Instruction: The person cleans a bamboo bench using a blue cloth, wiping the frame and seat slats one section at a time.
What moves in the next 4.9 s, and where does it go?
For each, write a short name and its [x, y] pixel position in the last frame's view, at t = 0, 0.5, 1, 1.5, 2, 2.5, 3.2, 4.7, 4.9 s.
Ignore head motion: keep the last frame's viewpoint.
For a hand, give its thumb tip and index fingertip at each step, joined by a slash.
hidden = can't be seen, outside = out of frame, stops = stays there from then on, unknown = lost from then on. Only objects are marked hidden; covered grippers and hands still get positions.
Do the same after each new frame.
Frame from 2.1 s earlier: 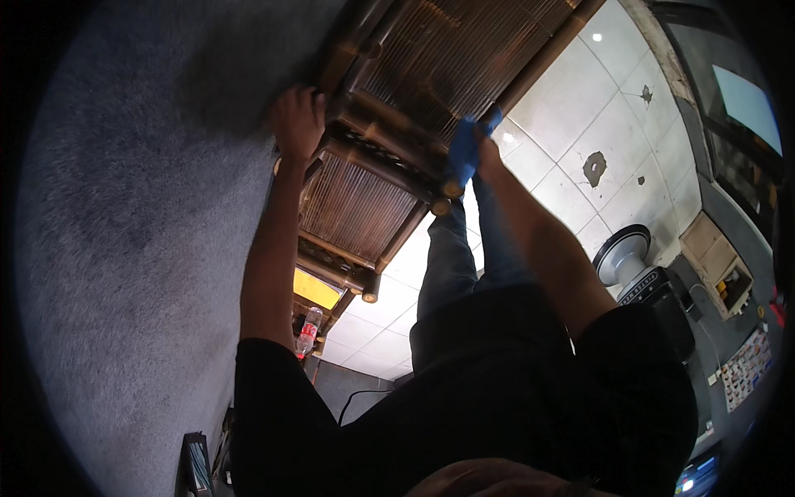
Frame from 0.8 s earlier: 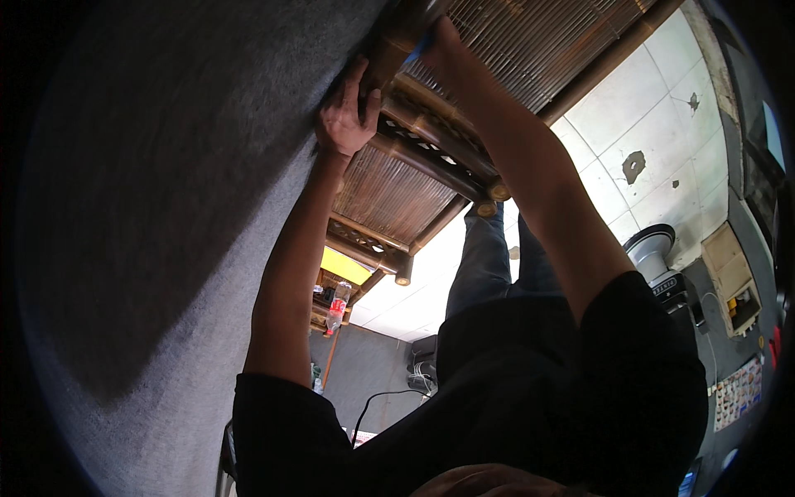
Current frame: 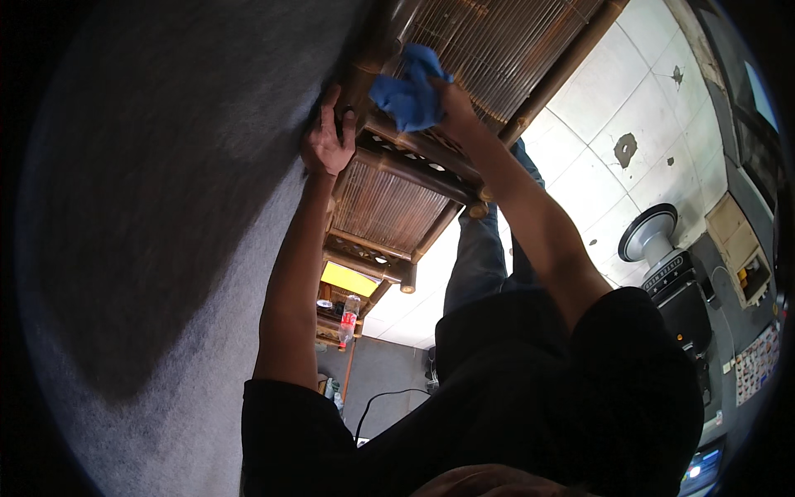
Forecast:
blue cloth: [410, 92] [397, 66] [413, 79] [367, 119] [377, 99] [473, 7] [382, 156] [479, 158] [466, 147]
right hand: [429, 73]/[421, 75] [396, 29]/[393, 30] [433, 56]/[420, 55] [368, 119]/[369, 105] [381, 77]/[356, 76] outside [390, 157]/[387, 157] [484, 189]/[473, 177] [454, 165]/[450, 146]

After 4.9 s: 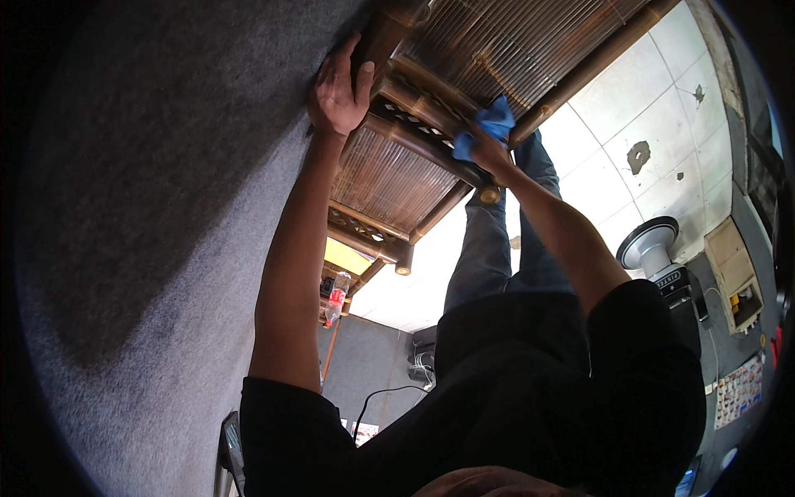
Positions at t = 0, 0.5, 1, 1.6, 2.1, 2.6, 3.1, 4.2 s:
blue cloth: [488, 127] [468, 119] [422, 99] [455, 140] [458, 128] [483, 117] [466, 117] [390, 73]
right hand: [473, 144]/[471, 124] [481, 151]/[469, 129] [408, 135]/[409, 118] [460, 143]/[468, 139] [480, 165]/[471, 150] [452, 121]/[457, 116] [473, 144]/[468, 123] [383, 64]/[376, 62]

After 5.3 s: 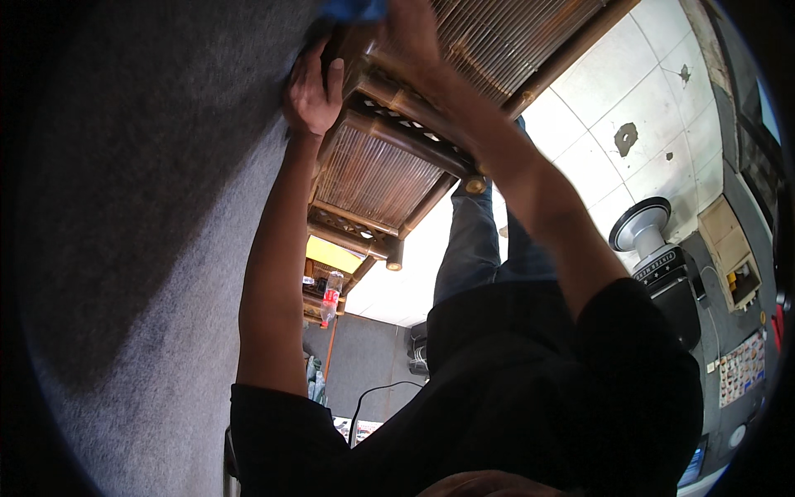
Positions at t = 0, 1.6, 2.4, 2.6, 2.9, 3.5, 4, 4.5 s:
blue cloth: [353, 9] hidden hidden hidden outside [479, 193] [496, 206] [450, 177]
left hand: [339, 63]/[322, 42] [349, 63]/[331, 37] [351, 72]/[327, 45] [356, 68]/[331, 39] [347, 74]/[325, 48] [332, 51]/[321, 30] [326, 138]/[306, 118] [326, 119]/[297, 87]
right hand: [373, 14]/outside outside unknown

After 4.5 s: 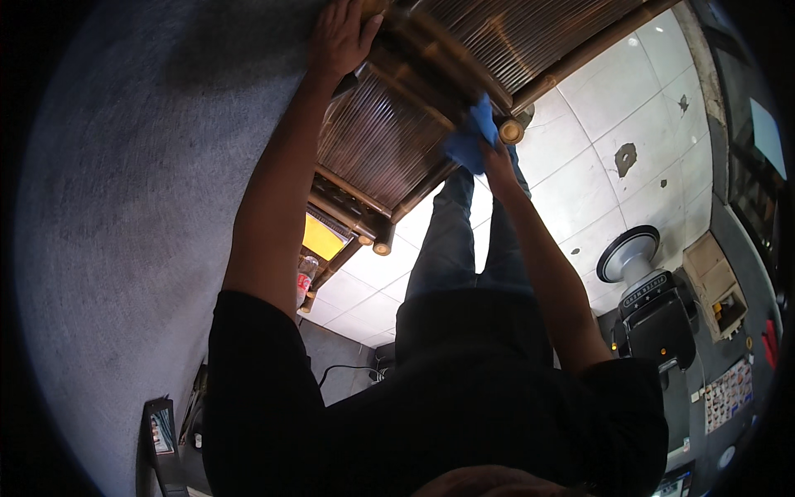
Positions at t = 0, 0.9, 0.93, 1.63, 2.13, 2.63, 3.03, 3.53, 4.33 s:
blue cloth: [472, 137] [411, 101] [399, 95] [475, 106] [483, 101] [434, 52] [488, 98] [428, 30] [438, 35]
left hand: [380, 14]/outside [364, 23]/outside [363, 25]/outside [368, 20]/outside [376, 18]/outside [381, 15]/outside [376, 17]/outside stops
right hand: [482, 139]/[478, 133] [414, 114]/[417, 95] [406, 109]/[408, 87] [481, 107]/[484, 91] [487, 132]/[479, 117] [434, 89]/[432, 68] [506, 112]/[508, 104] [426, 54]/[435, 35] [433, 37]/[438, 37]

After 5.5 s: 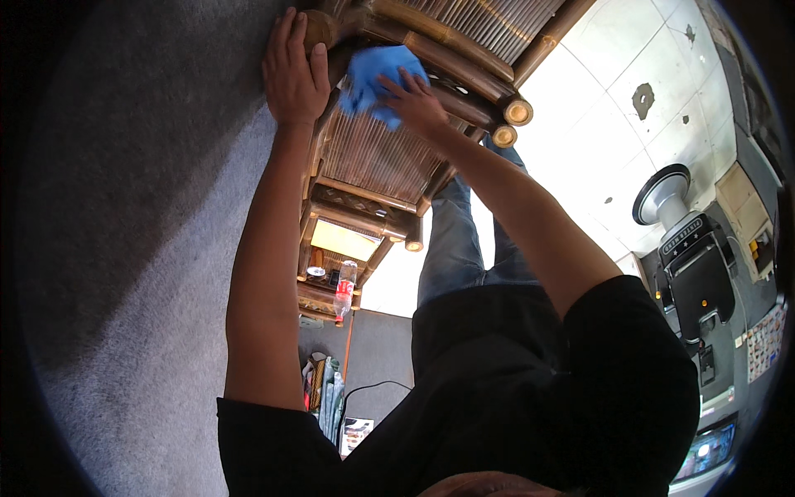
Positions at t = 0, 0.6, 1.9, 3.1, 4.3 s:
blue cloth: [380, 80] [432, 90] [373, 51] [501, 73] [528, 134]
left hand: [323, 47]/[306, 16] [319, 49]/[302, 18] [311, 51]/[294, 23] [318, 47]/[299, 18] [307, 53]/[291, 26]
right hand: [397, 111]/[381, 96] [427, 130]/[425, 115] [384, 97]/[378, 67] [498, 72]/[493, 69] [538, 119]/[522, 122]

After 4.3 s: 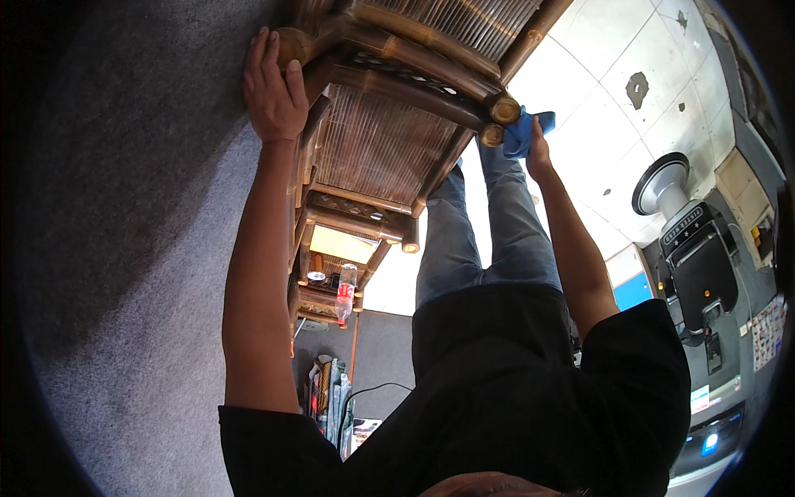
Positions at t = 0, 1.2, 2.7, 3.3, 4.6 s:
blue cloth: [524, 132] [508, 78] [454, 101] [448, 88] [401, 72]
left hand: [294, 61]/[277, 35] [303, 54]/[285, 27] [302, 48]/[283, 20] [296, 73]/[274, 53] [315, 150]/[281, 137]
right hand: [534, 116]/[518, 119] [501, 94]/[511, 87] [468, 124]/[450, 99] [458, 106]/[445, 72] [369, 68]/[360, 44]

